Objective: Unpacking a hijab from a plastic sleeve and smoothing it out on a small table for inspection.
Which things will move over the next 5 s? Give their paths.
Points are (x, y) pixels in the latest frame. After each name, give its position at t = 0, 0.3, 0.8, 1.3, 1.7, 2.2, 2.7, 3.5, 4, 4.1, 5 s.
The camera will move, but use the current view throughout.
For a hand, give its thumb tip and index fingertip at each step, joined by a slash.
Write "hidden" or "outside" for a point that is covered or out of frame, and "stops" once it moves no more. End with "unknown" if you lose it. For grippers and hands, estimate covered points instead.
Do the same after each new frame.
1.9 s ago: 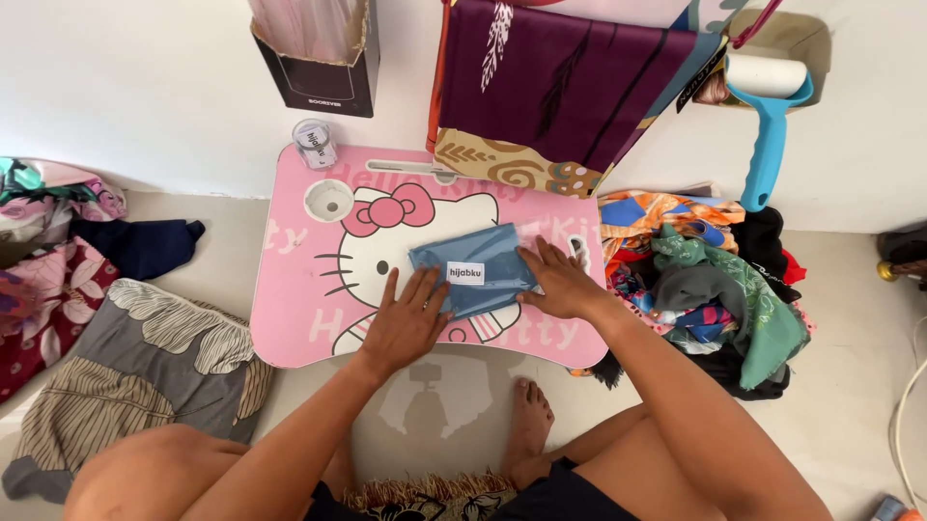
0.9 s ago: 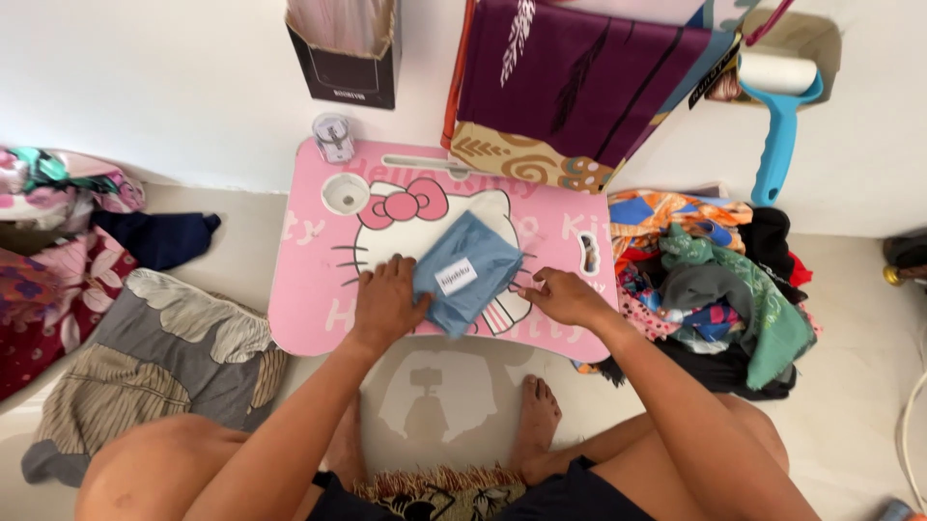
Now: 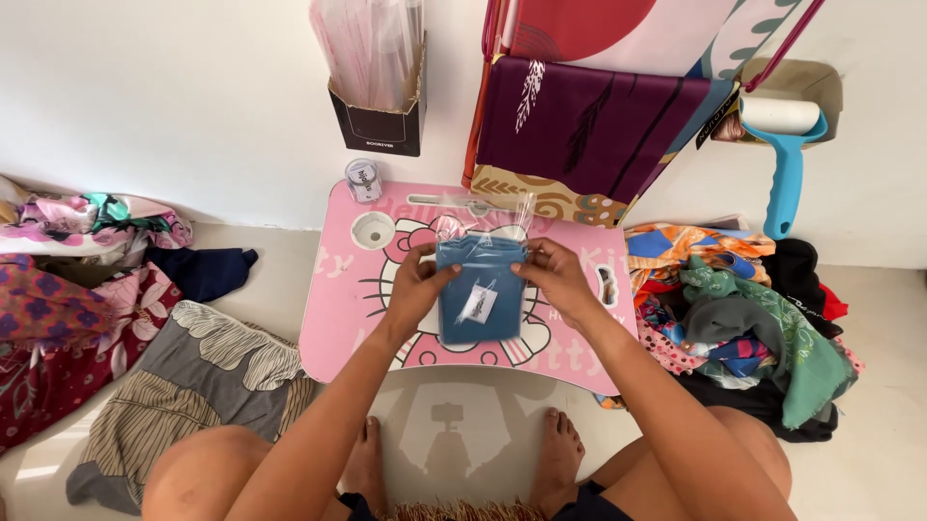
blue hijab in clear plastic sleeve: (479, 288) (492, 250) (480, 285) (482, 282) (480, 285) (480, 290) (481, 296) (481, 297) (493, 277) (497, 290) (483, 309)
left hand: (461, 268)/(443, 251) (456, 279)/(459, 252) (479, 326)/(478, 289) (482, 318)/(473, 274) (483, 321)/(467, 275) (482, 324)/(461, 277) (460, 334)/(456, 293) (439, 355)/(439, 355) (441, 263)/(445, 259) (443, 249)/(447, 244) (428, 386)/(427, 352)
right hand: (509, 268)/(514, 248) (529, 278)/(529, 264) (503, 327)/(501, 288) (478, 293)/(480, 262) (473, 291)/(485, 256) (473, 293)/(472, 260) (487, 296)/(475, 266) (519, 359)/(515, 356) (552, 262)/(548, 262) (558, 254)/(554, 255) (534, 392)/(525, 367)

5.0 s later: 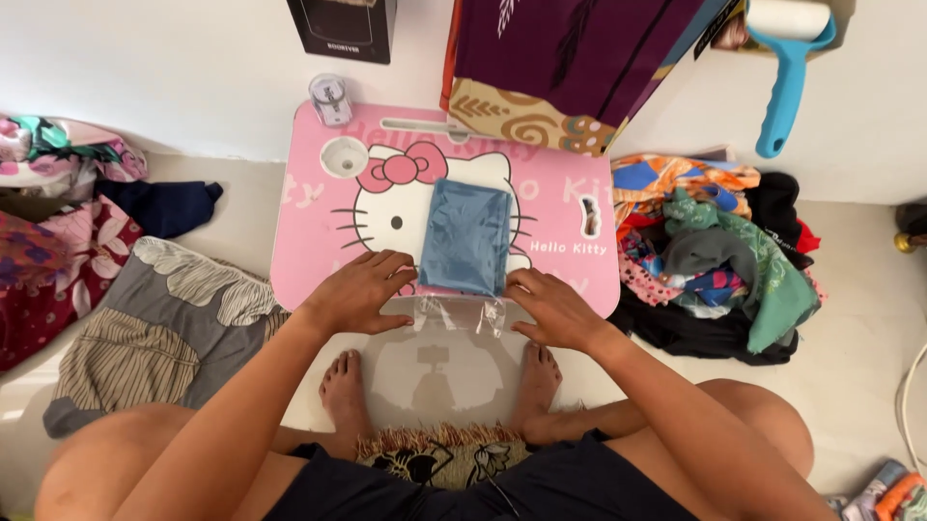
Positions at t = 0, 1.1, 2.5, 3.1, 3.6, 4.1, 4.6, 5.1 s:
left hand: (408, 318)/(406, 283) (414, 284)/(416, 277) (415, 284)/(425, 279) (424, 293)/(425, 287) (425, 202)/(425, 193) (431, 182)/(428, 184) (436, 185)/(425, 190) (467, 218)/(462, 186)
right hand: (517, 323)/(508, 298) (497, 295)/(497, 295) (504, 288)/(493, 284) (499, 299)/(496, 286) (522, 205)/(523, 197) (511, 186)/(510, 179) (506, 194)/(514, 185) (474, 212)/(475, 189)

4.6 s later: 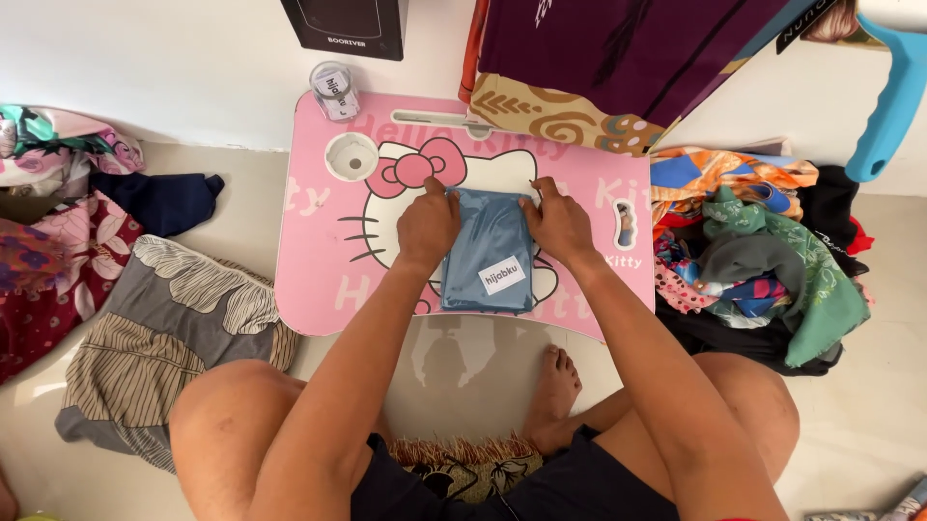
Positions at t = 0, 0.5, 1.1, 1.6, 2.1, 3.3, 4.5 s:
left hand: (450, 194)/(438, 198) (486, 235)/(480, 198) (480, 241)/(474, 199) stops
right hand: (528, 203)/(536, 190) (493, 227)/(494, 200) (484, 233)/(480, 204) stops

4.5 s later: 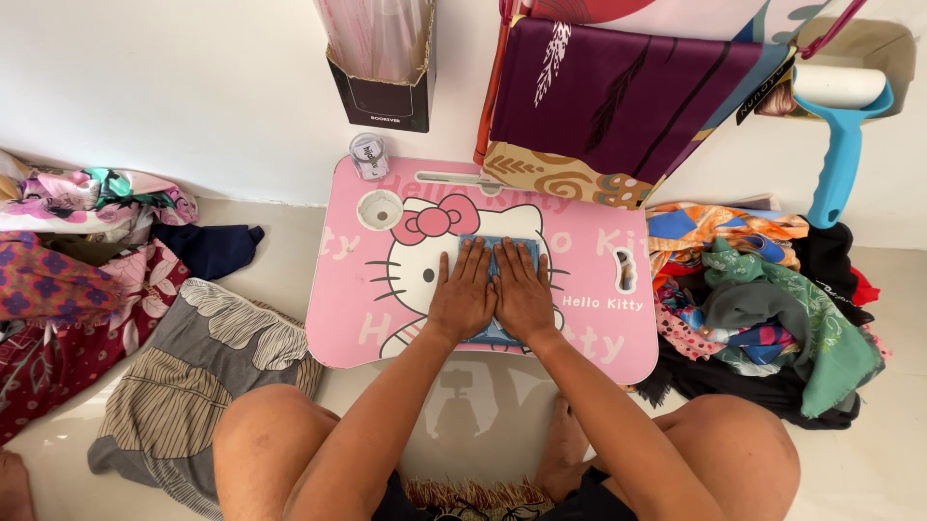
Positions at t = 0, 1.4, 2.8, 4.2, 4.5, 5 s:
blue hijab in clear plastic sleeve: (495, 289) (496, 290) (494, 288) (494, 304) (515, 280) (625, 270)
left hand: (490, 287)/(489, 249) (489, 288)/(488, 249) (488, 285)/(487, 248) (483, 256)/(467, 235) (496, 234)/(479, 214) (602, 197)/(583, 197)
right hand: (494, 277)/(497, 246) (494, 278)/(497, 246) (494, 275)/(495, 245) (513, 268)/(516, 253) (527, 243)/(532, 229) (672, 225)/(698, 185)

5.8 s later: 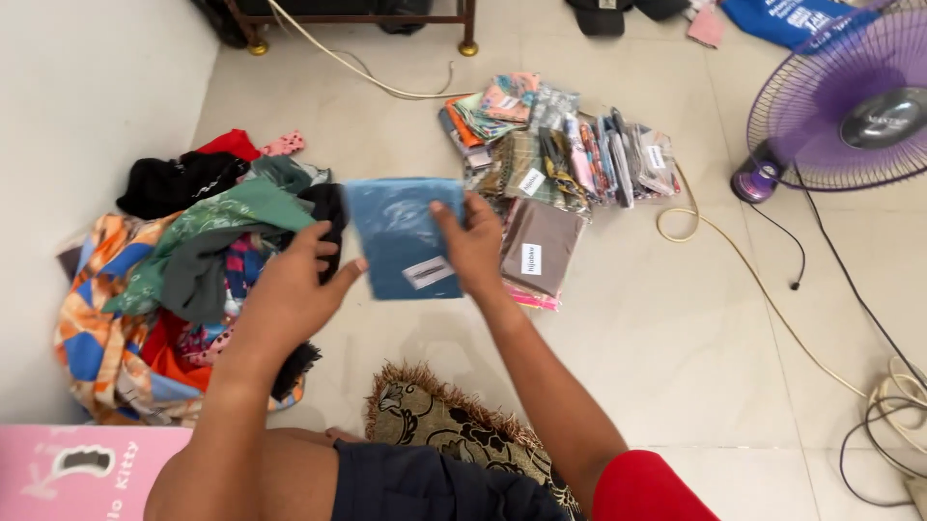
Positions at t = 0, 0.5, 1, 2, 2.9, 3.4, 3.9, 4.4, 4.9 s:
blue hijab in clear plastic sleeve: (408, 239) (636, 261) (628, 251) (628, 251) (628, 251) hidden hidden hidden hidden
plain gray hijab: (207, 272) (207, 272) (207, 272) (194, 56) outside outside outside outside outside
left hand: (357, 267)/(325, 230) (336, 267)/(365, 285) (297, 330)/(345, 342) (184, 311)/(227, 306) (113, 234)/(103, 188) outside outside outside outside
right hand: (433, 204)/(440, 198) (634, 246)/(688, 238) (373, 196)/(374, 167) (289, 67)/(281, 55) outside outside outside outside outside

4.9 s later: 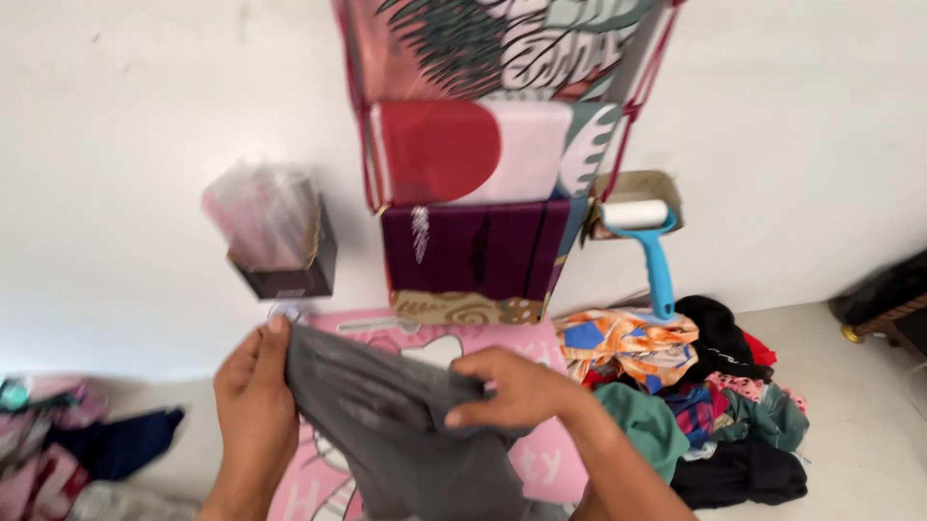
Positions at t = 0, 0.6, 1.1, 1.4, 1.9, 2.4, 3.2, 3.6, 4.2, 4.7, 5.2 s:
plain gray hijab: (413, 427) (381, 431) (429, 485) (407, 450) (415, 438) (380, 445) (394, 446) (401, 455) (414, 428) (395, 456) (415, 428)
left hand: (273, 323)/(303, 351) (159, 328)/(185, 358) (432, 412)/(438, 381) (374, 359)/(377, 342) (396, 375)/(395, 346) (467, 380)/(451, 361) (364, 335)/(373, 347) (399, 366)/(406, 366) (370, 390)/(374, 375) (398, 396)/(414, 368) (342, 370)/(350, 363)
right hand: (458, 421)/(470, 404) (527, 334)/(535, 330) (435, 412)/(437, 399) (486, 368)/(484, 353) (491, 337)/(495, 321) (448, 344)/(480, 351) (479, 340)/(512, 345) (474, 355)/(488, 321) (581, 281)/(585, 270) (437, 389)/(449, 299) (546, 294)/(550, 289)

